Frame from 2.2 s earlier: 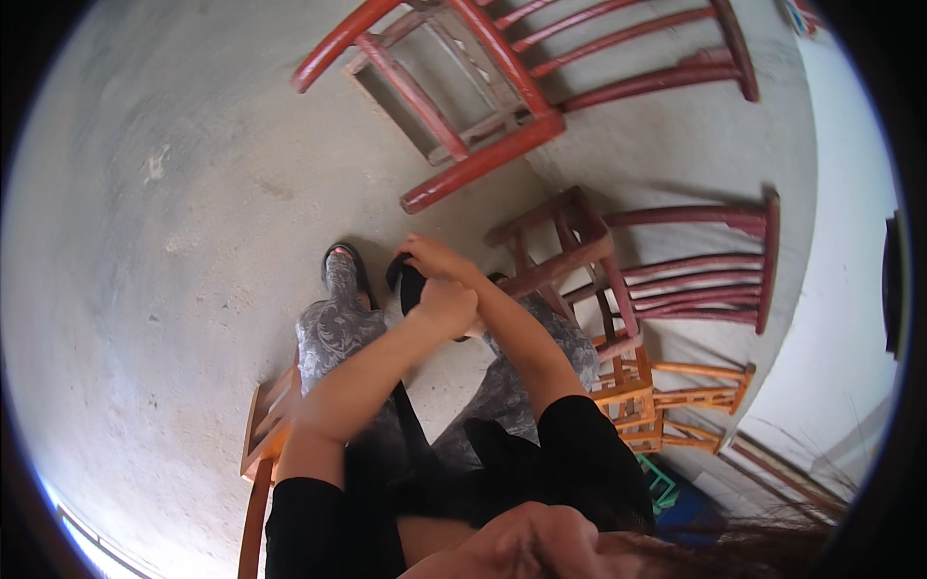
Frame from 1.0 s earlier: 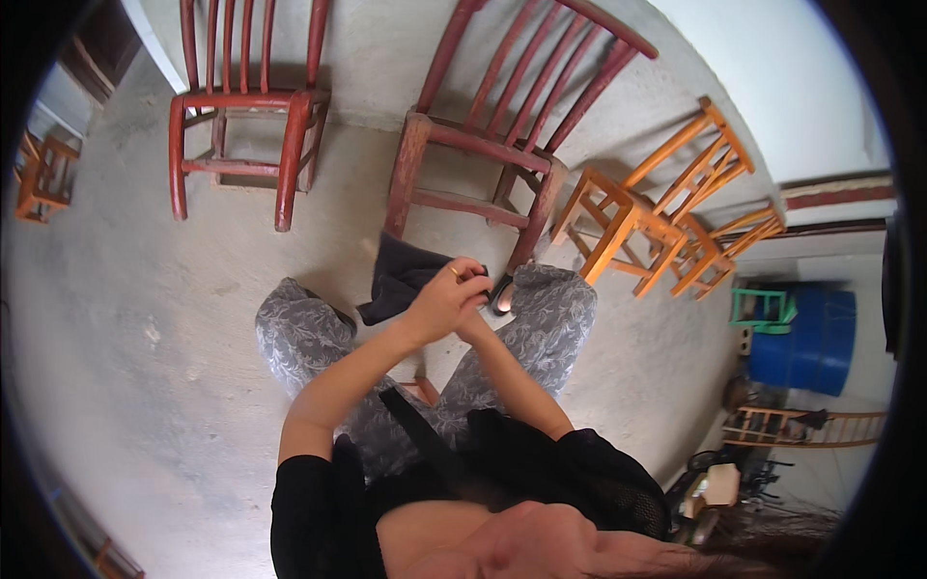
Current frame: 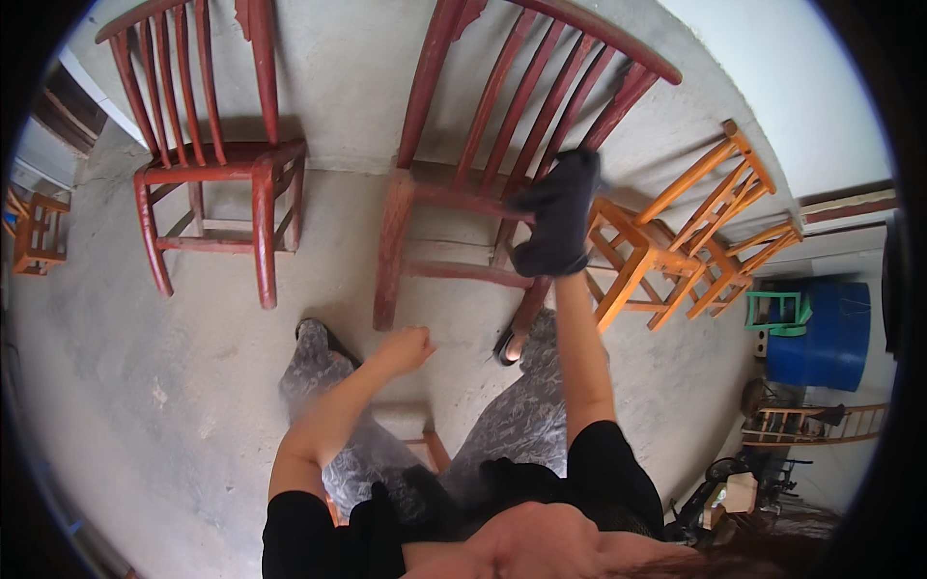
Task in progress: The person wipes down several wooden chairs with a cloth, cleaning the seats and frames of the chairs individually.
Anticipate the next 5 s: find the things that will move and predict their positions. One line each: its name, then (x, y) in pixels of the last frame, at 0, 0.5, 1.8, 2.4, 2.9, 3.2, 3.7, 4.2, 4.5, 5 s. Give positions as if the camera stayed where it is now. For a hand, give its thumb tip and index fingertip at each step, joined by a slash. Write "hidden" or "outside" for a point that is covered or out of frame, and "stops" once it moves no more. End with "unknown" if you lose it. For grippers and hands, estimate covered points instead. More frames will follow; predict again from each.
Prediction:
dark cleaning cloth: (559, 213) (482, 148) (429, 304) (570, 276) (486, 360) (525, 291) (491, 302) (478, 319) (502, 269) (489, 297)
left hand: (434, 356)/(428, 349) (434, 342)/(430, 324) (401, 304)/(393, 290) (398, 314)/(393, 294) (408, 315)/(404, 294) (406, 318)/(403, 297) (409, 320)/(405, 299) stops
right hand: (546, 189)/(563, 167) (475, 158)/(501, 134) (440, 285)/(421, 284) (624, 258)/(596, 249) (496, 353)/(506, 343) (534, 299)/(540, 294) (499, 304)/(521, 290) (490, 333)/(487, 317) (507, 327)/(503, 313) (513, 302)/(508, 292)

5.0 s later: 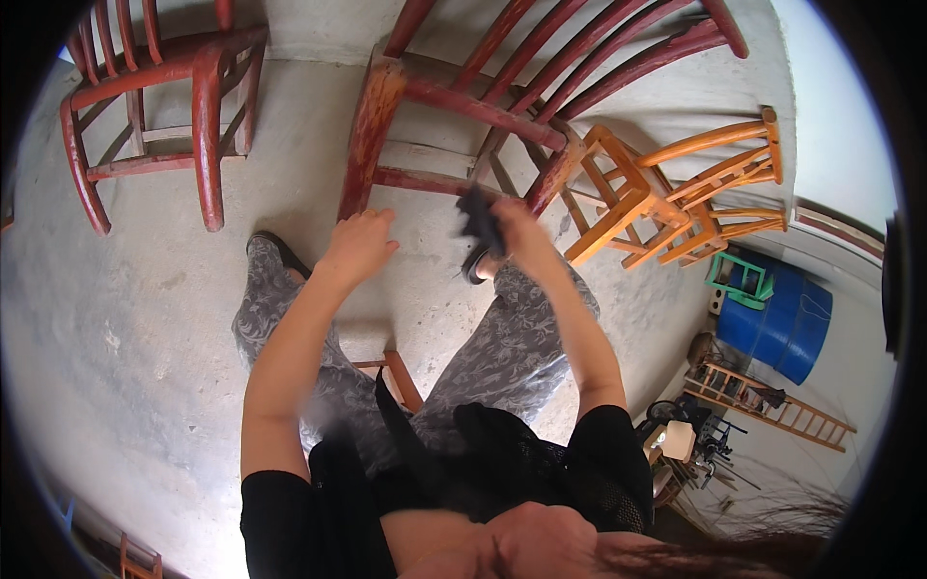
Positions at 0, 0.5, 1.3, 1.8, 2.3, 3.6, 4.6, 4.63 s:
dark cleaning cloth: (479, 220) (508, 213) (548, 148) (545, 127) (568, 186) (710, 327) (358, 365) (358, 342)
worn dark red wooden chair: (481, 111) (481, 111) (481, 111) (478, 103) (516, 164) (563, 409) (364, 236) (354, 236)
left hand: (391, 247)/(388, 220) (398, 245)/(396, 218) (377, 249)/(373, 225) (372, 239)/(370, 219) (428, 216)/(423, 177) (509, 379)/(536, 324) (124, 203)/(141, 194) (133, 233)/(144, 214)
right hand: (507, 229)/(501, 217) (504, 243)/(507, 231) (539, 156)/(539, 143) (564, 80)/(589, 83) (579, 154)/(592, 147) (724, 334)/(720, 334) (406, 378)/(412, 369) (412, 352)/(419, 345)

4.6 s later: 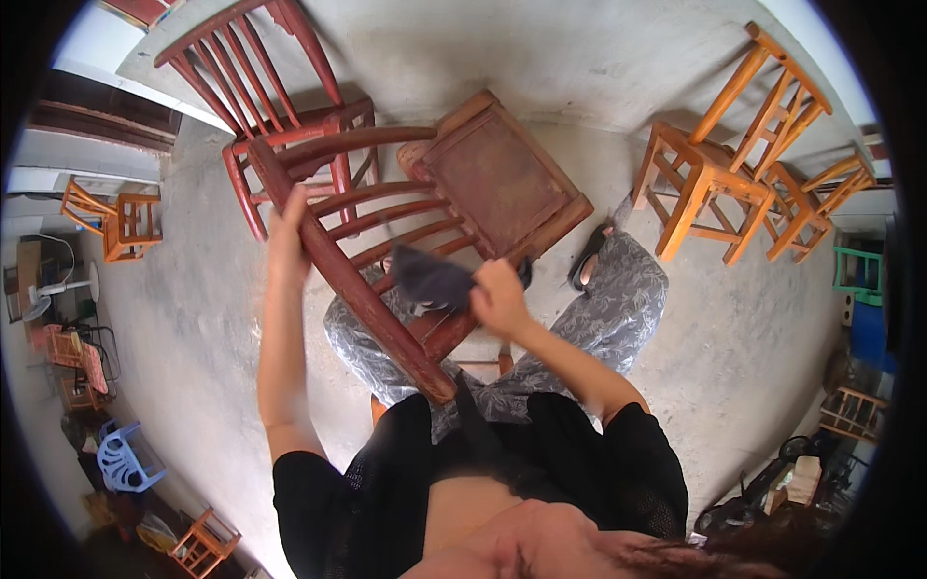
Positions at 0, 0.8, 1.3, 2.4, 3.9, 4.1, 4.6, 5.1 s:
dark cleaning cloth: (432, 278) (361, 245) (449, 201) (499, 255) (531, 246) (483, 269) (515, 258) (550, 202)
worn dark red wooden chair: (439, 220) (426, 220) (419, 215) (435, 218) (432, 225) (438, 220) (447, 233) (431, 222)
left hand: (299, 190)/(304, 193) (334, 296)/(300, 259) (344, 320)/(292, 266) (342, 321)/(285, 270) (337, 322)/(284, 269) (342, 317)/(293, 263) (343, 315)/(296, 257) (339, 316)/(292, 264)
right hand: (473, 292)/(477, 284) (349, 314)/(348, 292) (455, 186)/(448, 184) (502, 283)/(505, 276) (525, 270)/(530, 267) (467, 287)/(472, 292) (512, 294)/(514, 283) (568, 189)/(575, 195)

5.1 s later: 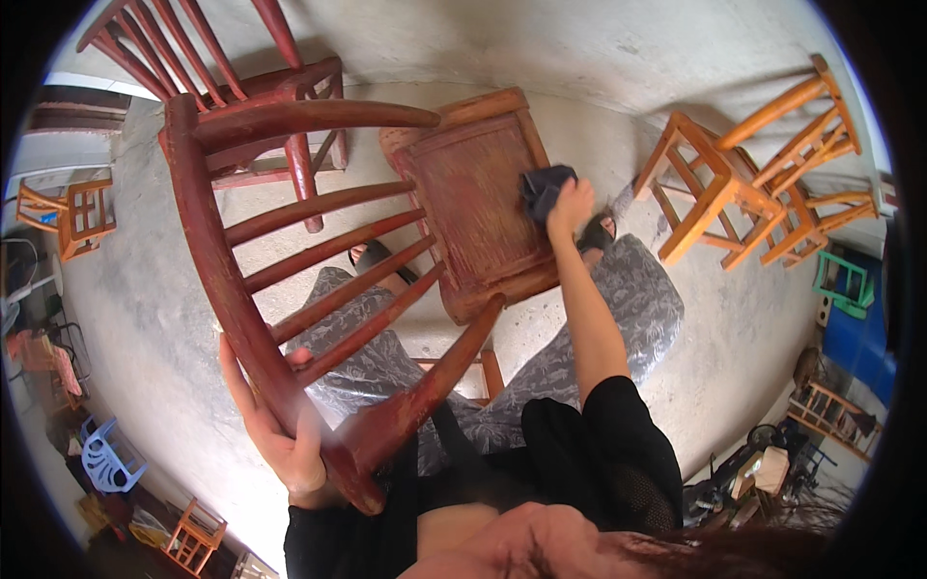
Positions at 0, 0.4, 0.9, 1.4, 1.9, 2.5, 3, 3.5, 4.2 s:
dark cleaning cloth: (545, 193) (442, 225) (424, 193) (501, 169) (496, 134) (487, 250) (479, 147) (454, 287) (488, 304)
worn dark red wooden chair: (410, 239) (395, 234) (410, 226) (417, 228) (421, 232) (410, 251) (431, 231) (414, 228) (405, 235)
left hand: (306, 408)/(229, 338) (308, 415)/(231, 344) (312, 413)/(226, 341) (311, 415)/(226, 341) (312, 415)/(226, 341) (314, 406)/(235, 332) (316, 415)/(229, 345) (307, 414)/(219, 365) (286, 416)/(243, 379)
right hand: (567, 179)/(574, 186) (443, 239)/(436, 218) (432, 201)/(436, 180) (459, 191)/(452, 181) (490, 157)/(477, 140) (474, 279)/(469, 260) (459, 167)/(462, 148) (441, 294)/(446, 293) (500, 296)/(505, 294)

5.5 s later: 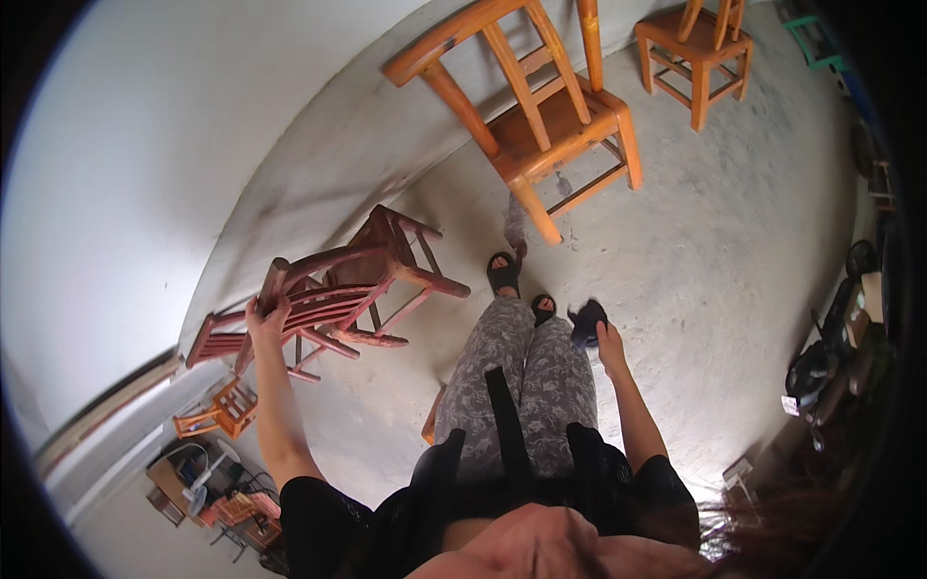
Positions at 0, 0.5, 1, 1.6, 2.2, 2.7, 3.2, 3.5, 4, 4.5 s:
dark cleaning cloth: (587, 323) (557, 264) (581, 267) (519, 66) (506, 78) (504, 99) (580, 145) (574, 100) (521, 142) (613, 128)
worn dark red wooden chair: (355, 287) (348, 261) (383, 246) stops
orange wooden chair: (543, 123) (543, 123) (536, 112) (550, 124) (541, 115) (554, 111) (537, 102) (544, 99) (566, 110) (558, 111)
left hand: (257, 295)/(266, 287) (324, 211)/(327, 199) (396, 97)/(386, 67) (427, 182)/(429, 142) (426, 175)/(424, 136) (502, 98)/(483, 51) (484, 86)/(452, 59) (504, 74)/(468, 58) (529, 94)/(497, 76) (520, 90)/(497, 68)
right hand: (600, 322)/(598, 317) (569, 297)/(563, 270) (576, 286)/(568, 268) (470, 77)/(509, 68) (473, 84)/(495, 77) (465, 97)/(475, 77) (588, 142)/(583, 141) (554, 112)/(565, 100) (502, 135)/(519, 121) (577, 128)/(582, 141)

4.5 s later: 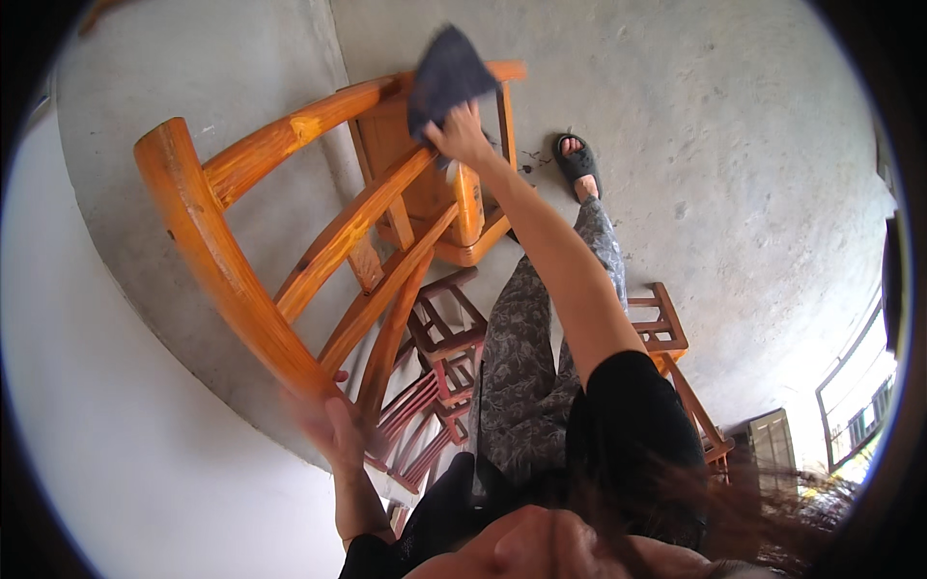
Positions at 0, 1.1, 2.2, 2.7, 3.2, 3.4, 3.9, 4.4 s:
dark cleaning cloth: (449, 80) (468, 236) (462, 244) (447, 259) (471, 208) (445, 99) (477, 190) (476, 142)
orange wooden chair: (380, 217) (357, 218) (373, 201) (391, 188) (378, 180) (373, 181) (374, 170) (376, 168)
left hand: (327, 399)/(301, 367) (307, 390)/(290, 364) (282, 365)/(270, 338) (254, 392)/(245, 377) (277, 392)/(259, 375) (285, 398)/(266, 377) (284, 399)/(264, 384) (287, 392)/(268, 372)
right hand: (426, 132)/(447, 128) (463, 267)/(458, 245) (475, 271)/(468, 270) (472, 236)/(477, 237) (474, 201)/(475, 185) (427, 126)/(432, 110) (489, 201)/(480, 177) (488, 151)/(479, 125)

